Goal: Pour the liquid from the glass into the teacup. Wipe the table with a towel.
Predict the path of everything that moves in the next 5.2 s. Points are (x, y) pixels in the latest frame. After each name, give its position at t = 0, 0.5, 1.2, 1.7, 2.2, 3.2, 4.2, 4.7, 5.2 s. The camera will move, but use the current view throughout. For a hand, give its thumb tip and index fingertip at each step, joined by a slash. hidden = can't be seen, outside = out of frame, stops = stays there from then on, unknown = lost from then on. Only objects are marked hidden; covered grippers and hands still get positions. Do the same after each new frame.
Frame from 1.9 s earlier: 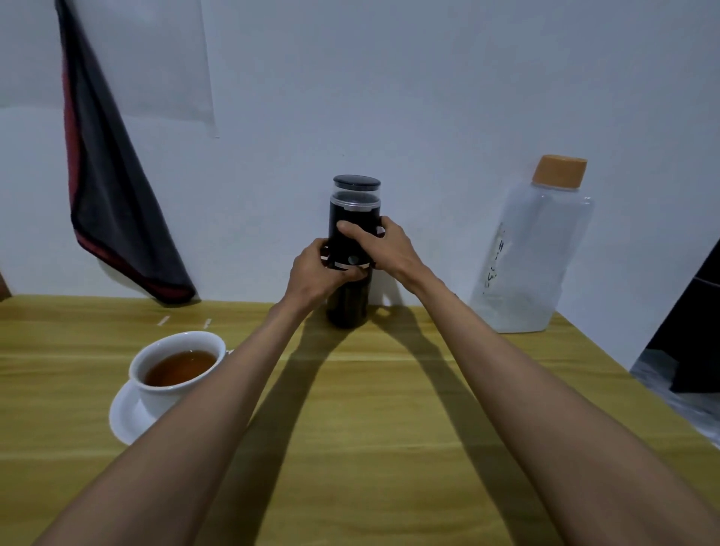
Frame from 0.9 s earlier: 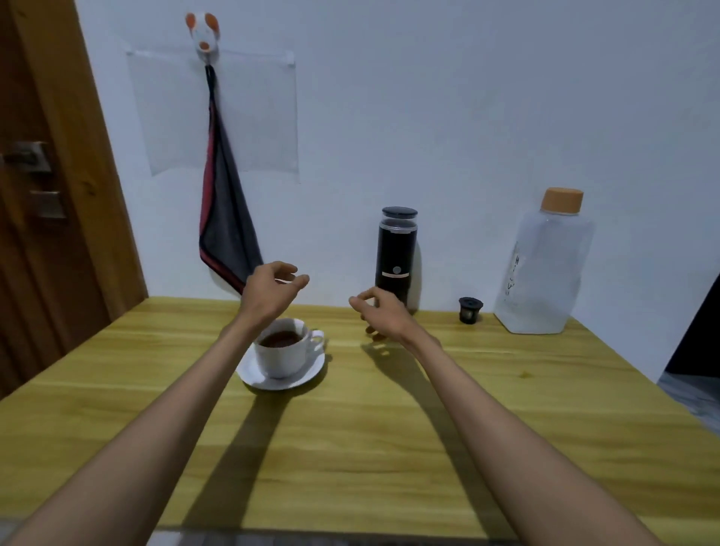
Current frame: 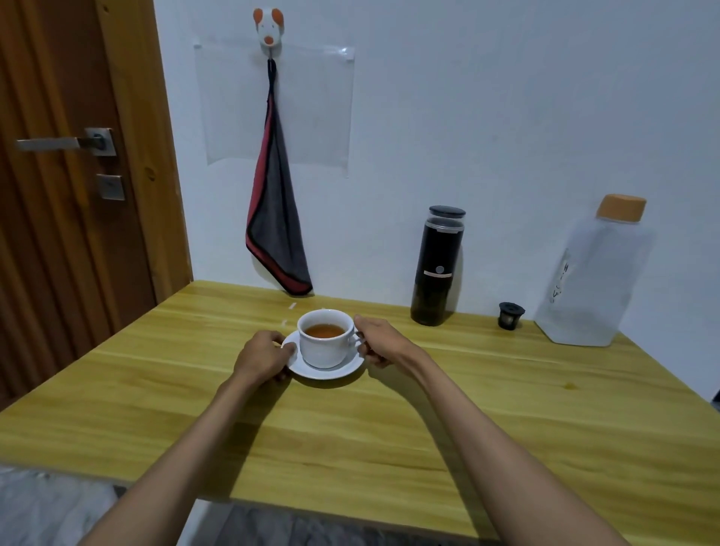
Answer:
white teacup: (325, 339) (339, 284) (356, 273) (356, 293) stops
white saucer: (325, 362) (334, 340) (353, 312) stops
left hand: (290, 342)/(289, 349) (300, 330)/(301, 339) (324, 304)/(320, 312) (326, 301)/(321, 311) (327, 300)/(321, 307) (353, 321)/(338, 315) (276, 163)/(252, 152) (273, 156)/(267, 157) (284, 158)/(280, 160)
right hand: (359, 317)/(363, 335) (374, 271)/(375, 287) (385, 265)/(380, 280) (385, 283)/(379, 298) (383, 285)/(378, 301) (438, 311)/(449, 310) (283, 117)/(299, 112) (280, 107)/(278, 110) (297, 102)/(301, 97)

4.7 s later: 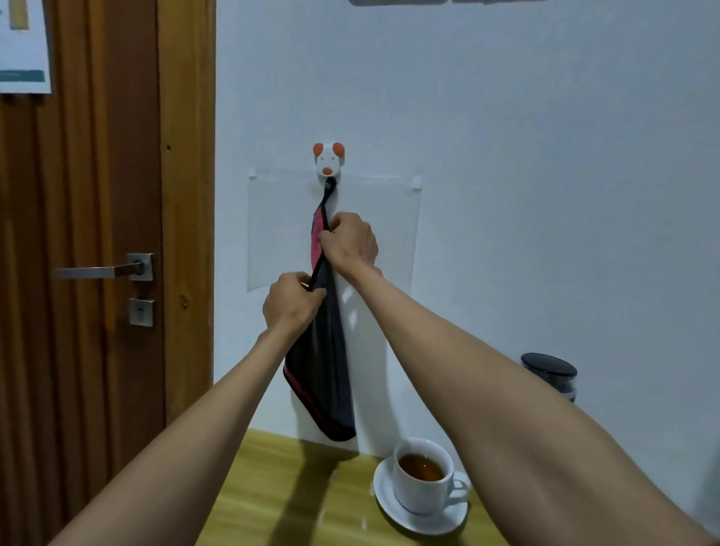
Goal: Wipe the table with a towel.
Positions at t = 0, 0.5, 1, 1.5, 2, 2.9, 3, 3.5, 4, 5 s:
dark gray and red towel: (324, 338) (327, 357) (336, 513) outside (307, 542) outside outside outside outside outside
left hand: (322, 288)/(314, 287) (338, 303)/(332, 303) (338, 445)/(336, 416) outside outside/(261, 534) outside/(300, 542) outside/(300, 541) outside/(300, 539) outside/(298, 542) outside
right hand: (334, 237)/(332, 241) (358, 238)/(363, 234) (379, 360)/(356, 354) (366, 494)/(366, 507) outside/(306, 533) outside outside outside outside outside

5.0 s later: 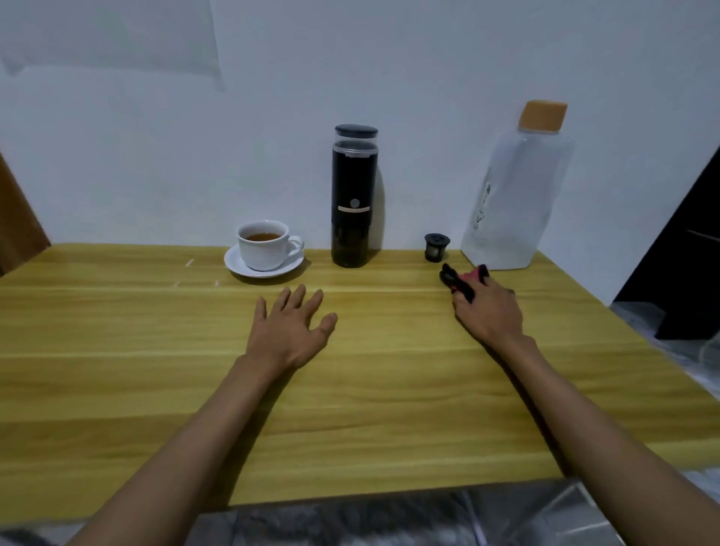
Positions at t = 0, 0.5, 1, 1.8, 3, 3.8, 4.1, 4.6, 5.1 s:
dark gray and red towel: (467, 281) (355, 282) (532, 284) (382, 313) (240, 353) (134, 182) (29, 97) (78, 122) (100, 127)
left hand: (332, 314)/(321, 288) (333, 314)/(321, 288) (334, 314)/(322, 288) (328, 310)/(317, 293) (177, 325)/(189, 318) (95, 52)/(97, 41) outside outside (54, 1)/(81, 22)
right hand: (461, 291)/(460, 278) (351, 298)/(345, 281) (526, 295)/(523, 282) (374, 331)/(371, 311) (230, 325)/(226, 341) outside outside outside outside

